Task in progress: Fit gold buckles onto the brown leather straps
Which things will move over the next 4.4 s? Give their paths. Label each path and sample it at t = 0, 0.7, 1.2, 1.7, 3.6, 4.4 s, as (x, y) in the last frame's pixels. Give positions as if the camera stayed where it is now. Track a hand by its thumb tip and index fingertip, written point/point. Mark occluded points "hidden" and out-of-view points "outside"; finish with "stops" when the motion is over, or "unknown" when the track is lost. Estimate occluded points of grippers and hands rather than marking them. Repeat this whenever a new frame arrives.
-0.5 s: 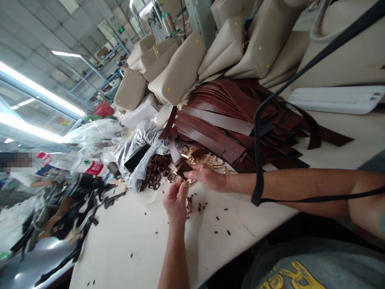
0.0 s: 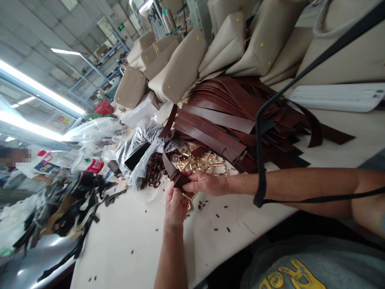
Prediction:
brown leather strap: (168, 164) (167, 156) (169, 148) hidden (166, 153) (171, 151)
gold buckle: (175, 176) (178, 168) (181, 161) hidden hidden (179, 162)
left hand: (177, 186)/(183, 176) (173, 180)/(182, 178) unknown
right hand: (182, 190)/(180, 195) (183, 178)/(188, 184) (185, 169)/(191, 175) unknown

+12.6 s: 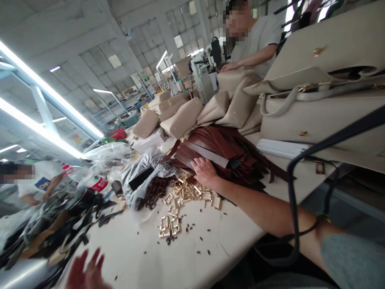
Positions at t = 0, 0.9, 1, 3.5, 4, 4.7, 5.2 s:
left hand: (106, 244)/(92, 241) (179, 194)/(181, 185) (167, 195)/(173, 184) (182, 198)/(182, 197) (159, 220)/(179, 218) (162, 200)/(159, 201) (164, 192)/(160, 196)

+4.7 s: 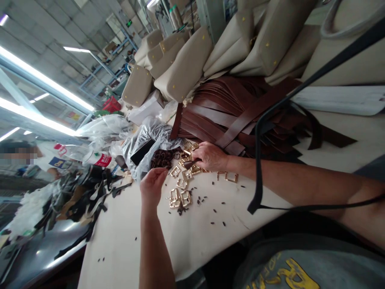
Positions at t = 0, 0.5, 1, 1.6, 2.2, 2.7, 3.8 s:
small brown leather loop: hidden (166, 165) (179, 168) (184, 166) hidden hidden hidden
left hand: (168, 177)/(165, 178) (170, 167)/(167, 170) (179, 169)/(177, 172) (188, 170)/(183, 166) (190, 172)/(182, 164) (171, 170)/(171, 170) (191, 179)/(190, 175)
right hand: (197, 162)/(196, 163) (195, 162)/(194, 162) (193, 162)/(192, 162) (191, 168)/(191, 168) (189, 180)/(184, 169) (191, 169)/(187, 164) (192, 163)/(190, 158)

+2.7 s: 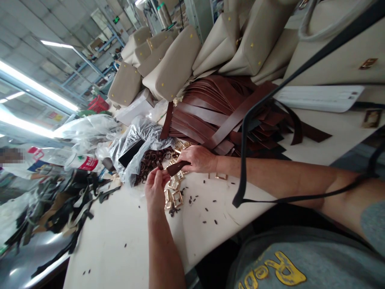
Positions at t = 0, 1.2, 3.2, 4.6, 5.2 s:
brown leather strap: (229, 124) (235, 121) (229, 122) (234, 139) (257, 149)
left hand: (160, 170)/(161, 170) (182, 178)/(181, 175) (174, 171)/(172, 171) stops

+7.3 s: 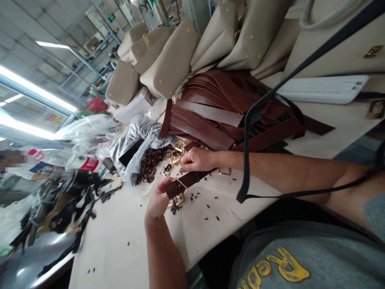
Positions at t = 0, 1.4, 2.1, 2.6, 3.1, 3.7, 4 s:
brown leather strap: (202, 173) (159, 141) (159, 137) (157, 141) (157, 141) (156, 145) (155, 145)
gold buckle: (180, 184) (171, 158) (174, 148) (171, 152) (170, 155) (170, 160) (169, 161)
small brown leather loop: hidden hidden hidden (146, 180) (151, 178) (165, 172) (168, 169)
left hand: (181, 190)/(177, 184) (183, 170)/(182, 166) (146, 174)/(148, 175) (150, 182)/(148, 181) (148, 178)/(149, 175) (168, 169)/(162, 172) (168, 169)/(165, 168)
right hand: (179, 171)/(192, 169) (174, 170)/(178, 172) (176, 158)/(177, 157) (176, 161)/(180, 161) (178, 165)/(179, 164) (178, 171)/(179, 171) (177, 171)/(179, 171)

